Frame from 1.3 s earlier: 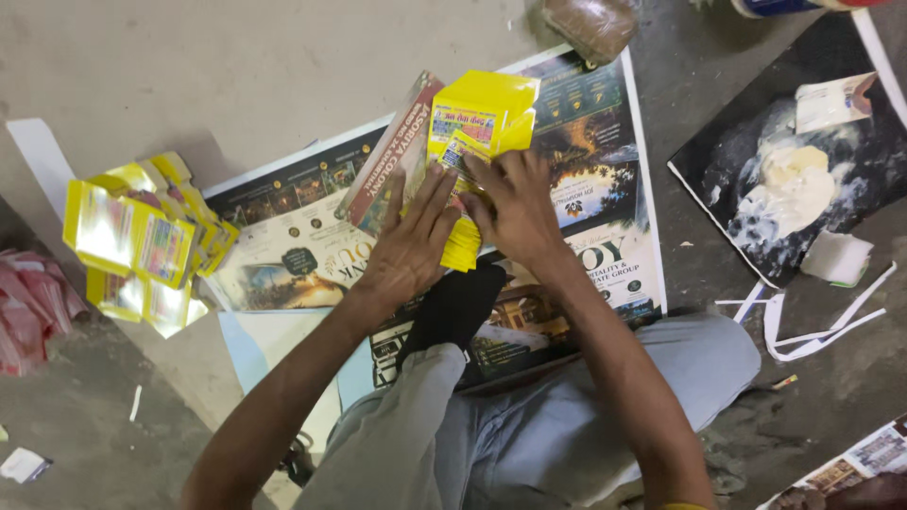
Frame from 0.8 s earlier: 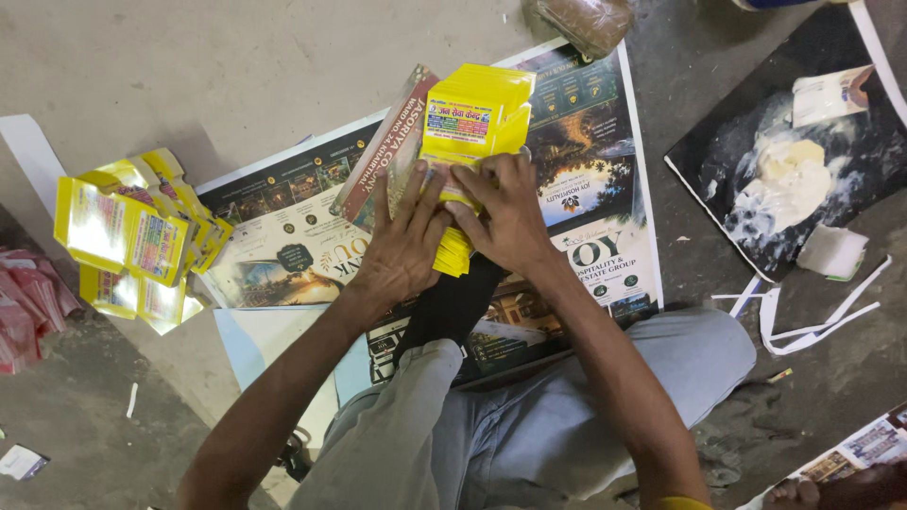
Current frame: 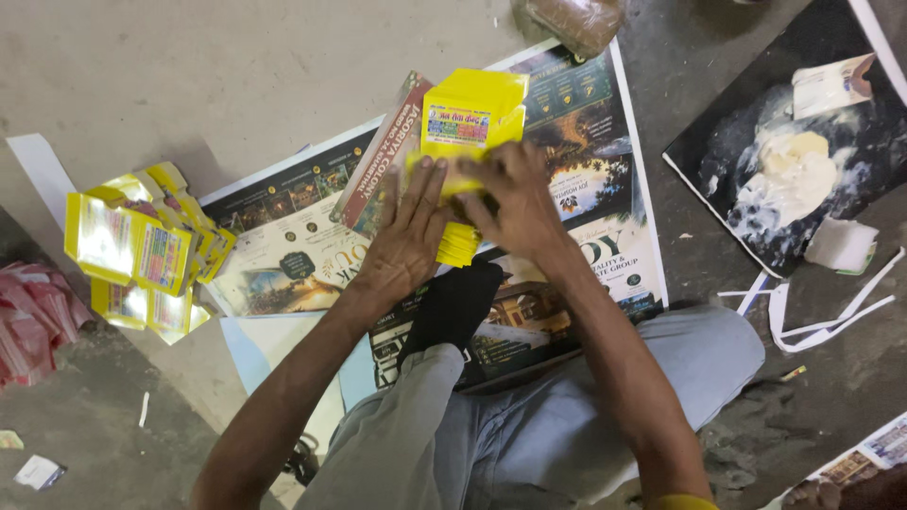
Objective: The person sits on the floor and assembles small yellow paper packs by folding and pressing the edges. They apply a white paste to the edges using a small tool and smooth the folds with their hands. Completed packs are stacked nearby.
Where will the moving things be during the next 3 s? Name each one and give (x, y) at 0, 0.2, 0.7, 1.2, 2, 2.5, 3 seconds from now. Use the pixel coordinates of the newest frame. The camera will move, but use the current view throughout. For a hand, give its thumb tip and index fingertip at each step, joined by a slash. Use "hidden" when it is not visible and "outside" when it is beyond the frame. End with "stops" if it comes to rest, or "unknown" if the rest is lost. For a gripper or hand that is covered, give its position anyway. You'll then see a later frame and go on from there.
yellow printed paper pack: (451, 177) (457, 158) (463, 162) (453, 169) (460, 124) stops
yellow printed paper pack: hidden hidden hidden hidden (450, 192) (454, 173) (454, 163)
left hand: (441, 237)/(445, 210) (452, 243)/(445, 207) (447, 251)/(451, 205) (445, 261)/(452, 215) (448, 259)/(457, 207) (438, 262)/(452, 216) (438, 251)/(443, 218)
right hand: (461, 197)/(464, 159) (470, 196)/(473, 148) (463, 186)/(476, 130) (461, 194)/(470, 153) (481, 163)/(475, 149) (469, 177)/(469, 141) (466, 200)/(468, 168)

